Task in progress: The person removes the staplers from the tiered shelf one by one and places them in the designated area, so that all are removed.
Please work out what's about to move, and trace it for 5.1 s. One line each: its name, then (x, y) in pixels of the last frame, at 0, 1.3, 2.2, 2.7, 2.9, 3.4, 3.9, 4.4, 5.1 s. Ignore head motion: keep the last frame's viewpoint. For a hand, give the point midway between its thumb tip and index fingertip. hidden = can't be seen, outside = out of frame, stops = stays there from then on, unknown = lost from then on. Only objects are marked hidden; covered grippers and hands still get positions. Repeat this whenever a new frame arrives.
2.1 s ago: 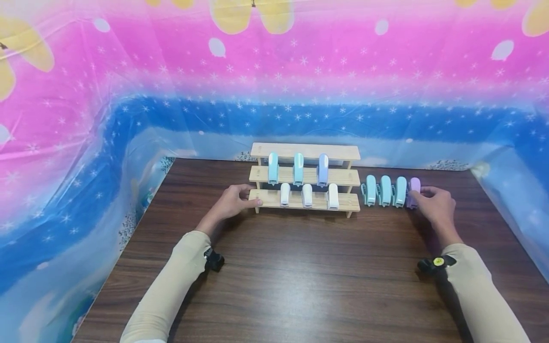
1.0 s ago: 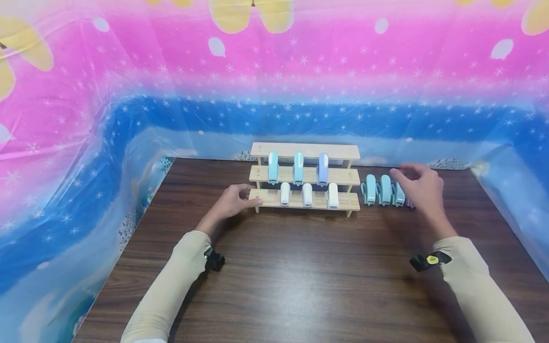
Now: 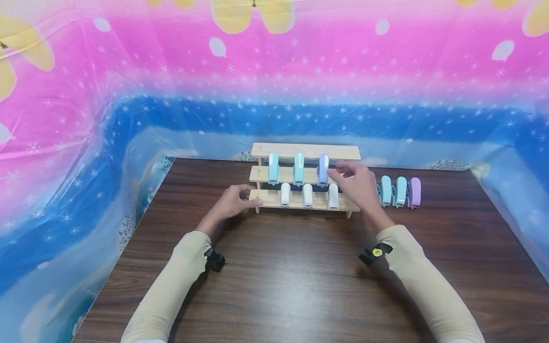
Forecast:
periwinkle blue stapler: (323, 169) (324, 168) (339, 167) (360, 166) (373, 166) (406, 166) (427, 168) (435, 176) (429, 190)
right hand: (321, 167) (314, 170) (328, 168) (349, 168) (360, 167) (392, 165) (413, 168) (421, 176) (417, 187)

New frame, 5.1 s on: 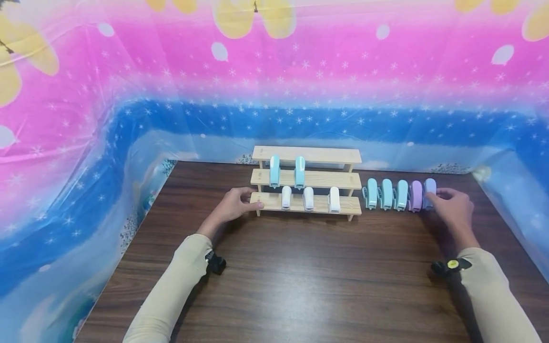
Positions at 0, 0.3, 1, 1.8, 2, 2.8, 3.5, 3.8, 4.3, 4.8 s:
right hand: (418, 190) (419, 192) (420, 192) (405, 172) (391, 167) (336, 162) (302, 168) (295, 169) (291, 171) (291, 172)

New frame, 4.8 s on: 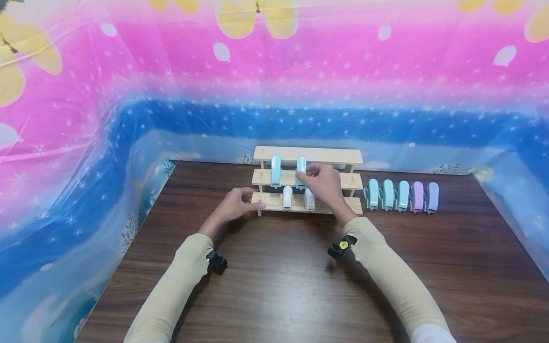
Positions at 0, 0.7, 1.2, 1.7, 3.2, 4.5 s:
mint green stapler: (301, 171) (302, 173) (312, 172) (328, 172) (390, 173) (447, 178)
right hand: (292, 172) (294, 173) (303, 173) (318, 173) (377, 172) (433, 175)

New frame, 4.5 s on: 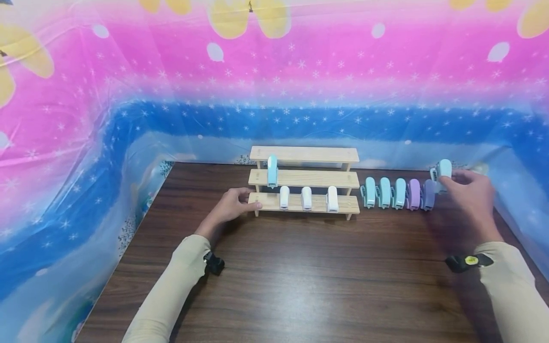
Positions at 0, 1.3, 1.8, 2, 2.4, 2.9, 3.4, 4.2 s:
mint green stapler: (443, 175) (443, 195) stops
right hand: (429, 173) (432, 191) (434, 191) (436, 187) (428, 177) (399, 167) (356, 165) (292, 168)

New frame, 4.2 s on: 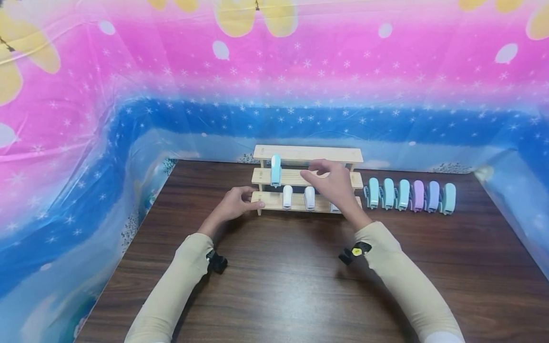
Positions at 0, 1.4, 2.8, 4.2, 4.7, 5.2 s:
mint green stapler: (275, 170) (276, 171) (279, 169) (330, 164) (357, 164) (384, 166)
right hand: (296, 168) (267, 171) (272, 169) (321, 165) (347, 164) (372, 164)

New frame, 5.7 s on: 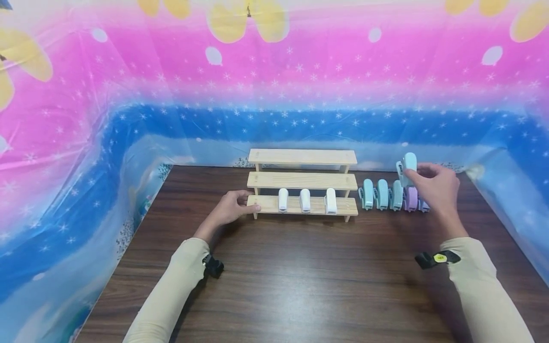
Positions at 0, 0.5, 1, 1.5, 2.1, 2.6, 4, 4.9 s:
mint green stapler: (408, 169) (439, 171) (457, 175) (465, 186) (460, 197) stops
right hand: (396, 168) (424, 169) (442, 174) (450, 186) (447, 194) (447, 195) (379, 178) (325, 197)

